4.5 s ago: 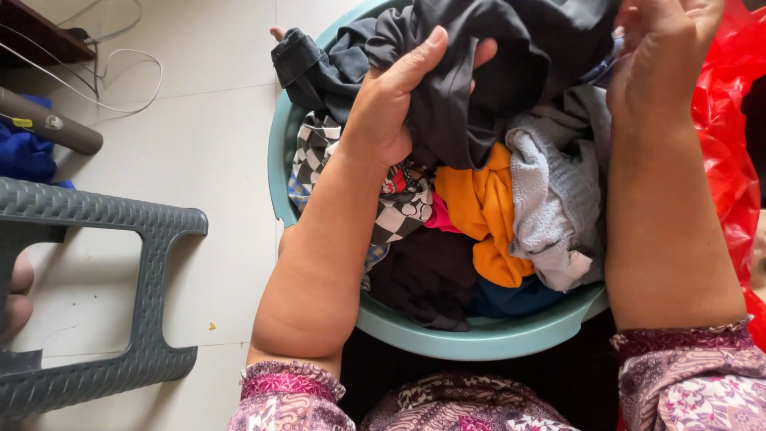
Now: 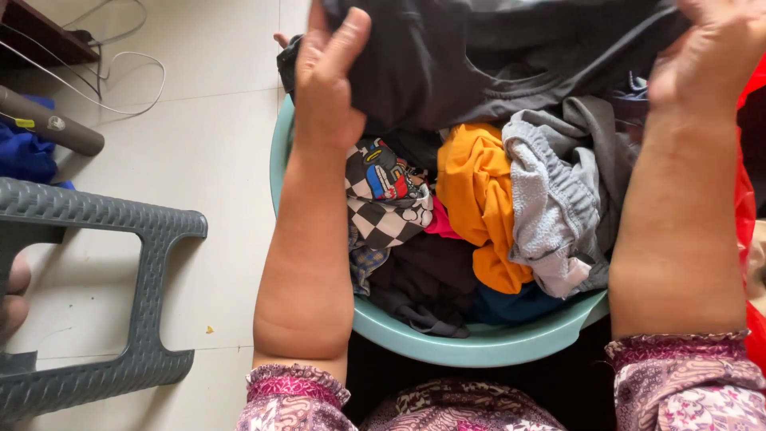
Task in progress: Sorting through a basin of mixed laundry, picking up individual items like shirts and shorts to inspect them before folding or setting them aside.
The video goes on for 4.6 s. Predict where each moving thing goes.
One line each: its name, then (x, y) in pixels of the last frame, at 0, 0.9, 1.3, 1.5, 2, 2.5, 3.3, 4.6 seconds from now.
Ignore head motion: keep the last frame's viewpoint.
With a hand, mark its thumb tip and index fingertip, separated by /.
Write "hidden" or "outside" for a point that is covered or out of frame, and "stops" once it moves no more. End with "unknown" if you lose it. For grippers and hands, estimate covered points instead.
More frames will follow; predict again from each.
dark gray Adidas T-shirt: (491, 60) (476, 77) (472, 80) (472, 82) (478, 86) (474, 82) (473, 82) (508, 83)
left hand: (359, 23)/outside (445, 48)/(416, 4) (479, 67)/(465, 9) (472, 63)/(457, 10) (495, 82)/(499, 44) (501, 87)/(506, 44) (491, 87)/(505, 47) (458, 73)/(413, 49)
right hand: outside (539, 57)/(538, 46) (500, 99)/(499, 75) (503, 99)/(510, 54) (502, 106)/(505, 86) (504, 105)/(507, 85) (511, 105)/(504, 74) (667, 71)/(667, 81)

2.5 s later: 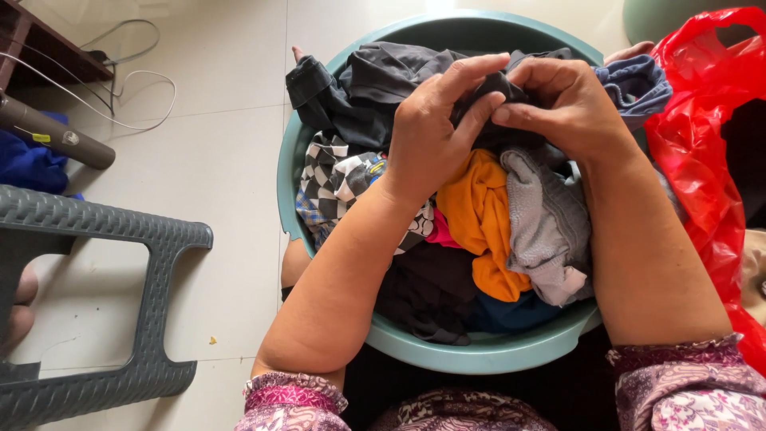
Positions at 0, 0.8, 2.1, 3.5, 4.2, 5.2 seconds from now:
dark gray Adidas T-shirt: (473, 96) (472, 96) (506, 96) (509, 82) (497, 85) (482, 106)
left hand: (499, 101)/(502, 61) (489, 101)/(501, 64) (457, 87)/(414, 64) (384, 82)/(410, 45) (348, 60)/(362, 40) (343, 64)/(358, 52)
right hand: (502, 118)/(505, 99) (508, 117)/(502, 88) (658, 86)/(658, 96) (668, 8)/outside (639, 50)/(634, 27) (564, 147)/(555, 110)

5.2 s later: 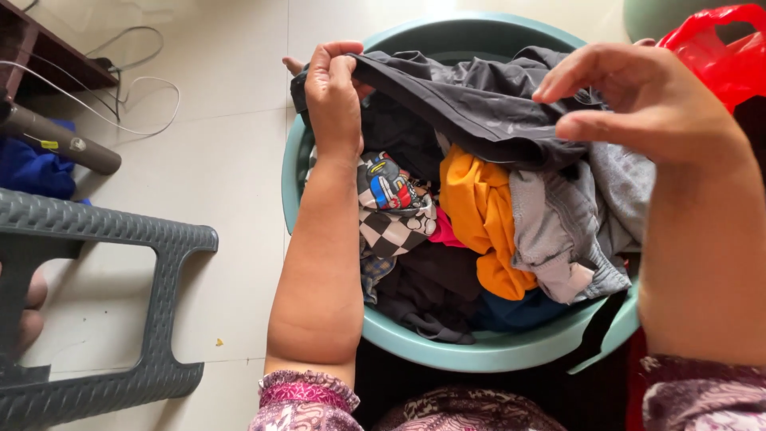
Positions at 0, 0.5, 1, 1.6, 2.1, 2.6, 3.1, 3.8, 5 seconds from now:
dark gray Adidas T-shirt: (485, 102) (468, 102) (490, 106) (479, 134) (446, 137) (445, 144) (433, 142) (465, 152) (478, 176)
left hand: (346, 62)/(361, 49) (352, 61)/(368, 56) (358, 63)/(370, 59) (381, 81)/(378, 52) (302, 72)/(322, 58) (351, 80)/(367, 71) (573, 196)/(530, 185) (615, 248)/(614, 246) (360, 123)/(325, 106)
right hand: (568, 140)/(558, 104) (543, 163)/(548, 120) (628, 109)/(641, 95) (519, 257)/(495, 246) (369, 289)/(344, 279) (612, 133)/(613, 119) (574, 150)/(584, 138) (631, 162)/(632, 127) (661, 134)/(664, 111)

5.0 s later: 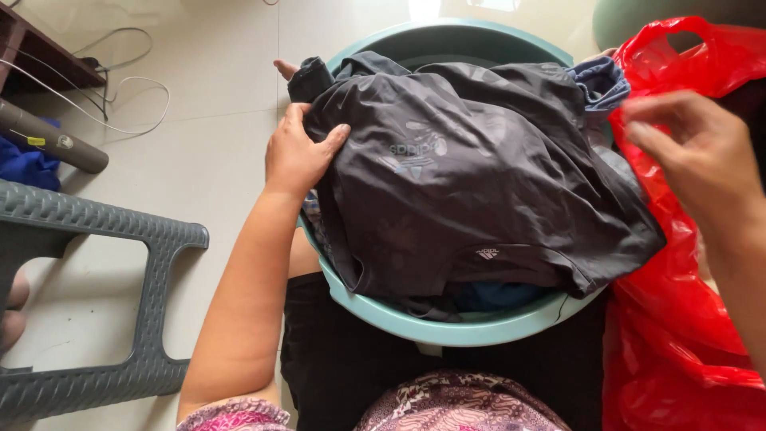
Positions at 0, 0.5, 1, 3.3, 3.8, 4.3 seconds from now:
dark gray Adidas T-shirt: (461, 180) (467, 182) (482, 167) (466, 119) (476, 150) (467, 139)
left hand: (344, 129)/(311, 114) (324, 117)/(320, 127) (274, 75)/(294, 84) (75, 18)/outside (329, 133)/(313, 101) (384, 241)/(390, 211)
right hand: (631, 136)/(633, 114) (553, 103)/(566, 98) (693, 56)/(684, 42) unknown

